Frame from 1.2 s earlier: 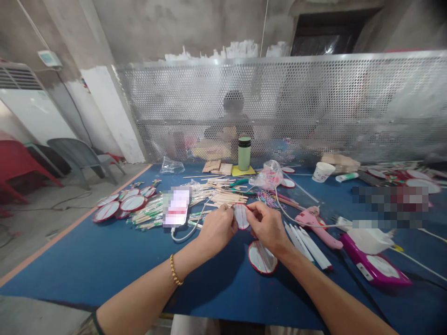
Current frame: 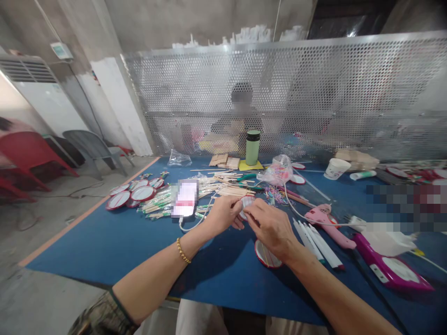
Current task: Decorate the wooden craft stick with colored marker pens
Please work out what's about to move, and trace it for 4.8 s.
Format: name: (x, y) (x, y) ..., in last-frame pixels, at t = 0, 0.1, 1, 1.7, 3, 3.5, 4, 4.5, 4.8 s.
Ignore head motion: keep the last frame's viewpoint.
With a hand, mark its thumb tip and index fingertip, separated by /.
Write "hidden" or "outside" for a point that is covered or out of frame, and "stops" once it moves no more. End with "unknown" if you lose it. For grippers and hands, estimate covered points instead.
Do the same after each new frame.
left hand: (246, 204)/(242, 215) (245, 205)/(243, 215) (245, 205)/(244, 215) (246, 203)/(247, 212) (240, 204)/(240, 215) (246, 207)/(247, 212) (244, 207)/(246, 212) (239, 199)/(240, 205) (237, 200)/(238, 204)
right hand: (248, 210)/(246, 215) (249, 212)/(248, 221) (268, 198)/(268, 203) (261, 196)/(254, 191) (257, 197)/(255, 201) (252, 201)/(249, 210) (251, 204)/(246, 209) (248, 207)/(245, 213) (248, 208)/(246, 215)

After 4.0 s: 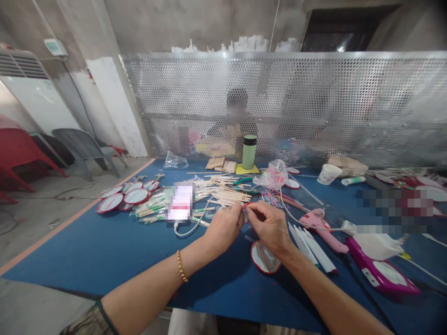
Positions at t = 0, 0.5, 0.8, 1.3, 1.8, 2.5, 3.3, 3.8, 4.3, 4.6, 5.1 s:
left hand: (241, 212)/(242, 216) (236, 203)/(237, 210) (233, 204)/(234, 208) (238, 210)/(241, 215) (242, 211)/(242, 215) (236, 212)/(242, 212) (238, 213)/(241, 214) (240, 210)/(241, 214) (237, 212)/(242, 211) (238, 211)/(240, 211) (238, 207)/(241, 213)
right hand: (248, 208)/(243, 214) (244, 211)/(241, 217) (244, 213)/(242, 220) (251, 203)/(246, 208) (253, 207)/(249, 215) (252, 208)/(251, 216) (255, 204)/(255, 212) (256, 203)/(256, 211) (256, 204)/(255, 211) (252, 206)/(252, 214) (250, 205)/(246, 211)

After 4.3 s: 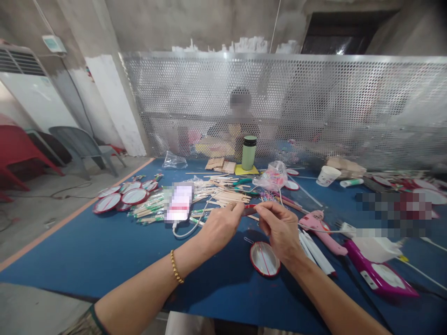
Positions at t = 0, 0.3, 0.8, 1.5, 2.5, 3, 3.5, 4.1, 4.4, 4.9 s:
round white fan face with red rim: (249, 208) (248, 208) (244, 209) (241, 202) (250, 206) (250, 207) (252, 219) (251, 219) (247, 215) (249, 211)
left hand: (237, 213)/(241, 213) (237, 212)/(240, 212) (237, 208)/(241, 215) (237, 203)/(240, 205) (236, 207)/(243, 207) (234, 206)/(243, 207) (244, 219)/(246, 224) (242, 218)/(246, 223) (239, 216)/(243, 219) (238, 215)/(242, 216)
right hand: (256, 205)/(254, 213) (252, 207)/(252, 216) (250, 207)/(246, 213) (252, 210)/(248, 212) (270, 198)/(262, 200) (276, 201)/(267, 203) (259, 207)/(255, 212) (259, 205)/(250, 207) (254, 206)/(254, 216) (256, 207)/(256, 214)

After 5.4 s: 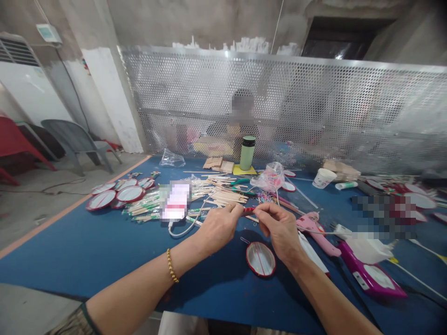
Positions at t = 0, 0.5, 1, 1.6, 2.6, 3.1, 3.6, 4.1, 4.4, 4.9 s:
round white fan face with red rim: (248, 211) (248, 211) (248, 210) (245, 213) (236, 200) (232, 198) (236, 205) (245, 210) (246, 211) (255, 223)
left hand: (233, 215)/(241, 215) (233, 213)/(239, 214) (233, 213)/(239, 214) (235, 214)/(239, 218) (234, 203)/(231, 206) (228, 201)/(226, 204) (233, 206)/(233, 206) (246, 211)/(248, 206) (248, 212)/(248, 210) (254, 221)/(247, 223)
right hand: (253, 209)/(254, 215) (256, 206)/(257, 214) (256, 207)/(256, 215) (249, 209)/(250, 218) (253, 205)/(249, 205) (264, 194)/(264, 194) (257, 191)/(262, 196) (244, 211)/(247, 211) (242, 210)/(243, 208) (256, 214)/(254, 216)

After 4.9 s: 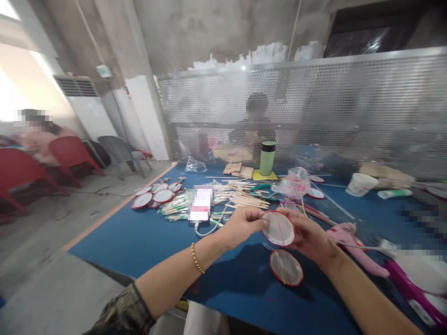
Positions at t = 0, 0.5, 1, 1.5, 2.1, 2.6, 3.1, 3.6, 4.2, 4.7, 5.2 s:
round white fan face with red rim: (278, 228) (285, 240) (268, 223) (265, 216) (262, 210) (261, 207) (261, 210) (267, 218) stops
left hand: (277, 225)/(270, 227) (281, 236)/(272, 235) (263, 222)/(268, 224) (261, 215)/(267, 217) (257, 207)/(261, 210) (258, 205)/(258, 209) (257, 207)/(260, 211) (264, 216)/(269, 214) (269, 229)/(270, 224) (265, 229)/(267, 224) (266, 231)/(266, 229)
right hand: (278, 218)/(276, 221) (296, 232)/(282, 230) (270, 232)/(264, 204) (266, 218)/(270, 227) (275, 206)/(271, 224) (275, 207)/(275, 217) (283, 200)/(272, 206) (272, 209)/(268, 213) (275, 209)/(271, 213) stops

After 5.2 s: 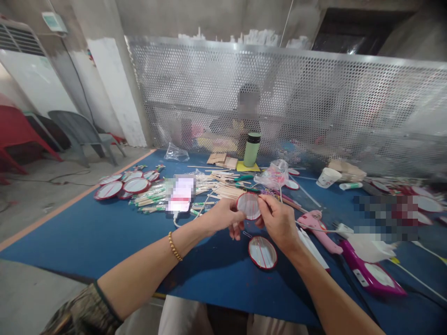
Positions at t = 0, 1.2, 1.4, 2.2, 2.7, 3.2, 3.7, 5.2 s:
round white fan face with red rim: (249, 207) (243, 214) (242, 214) (245, 212) (246, 212) (249, 209) (245, 201) (245, 204)
left hand: (247, 221)/(247, 219) (243, 197)/(241, 205) (243, 197)/(240, 206) (243, 198)/(240, 201) (244, 197)/(240, 202) (246, 197)/(244, 202) (235, 204)/(232, 208) (237, 207)/(237, 208)
right hand: (258, 199)/(252, 204) (251, 205)/(244, 208) (251, 204)/(244, 207) (254, 204)/(246, 207) (254, 203)/(246, 207) (257, 200)/(249, 204) (253, 200)/(247, 203) (247, 205)/(244, 213)

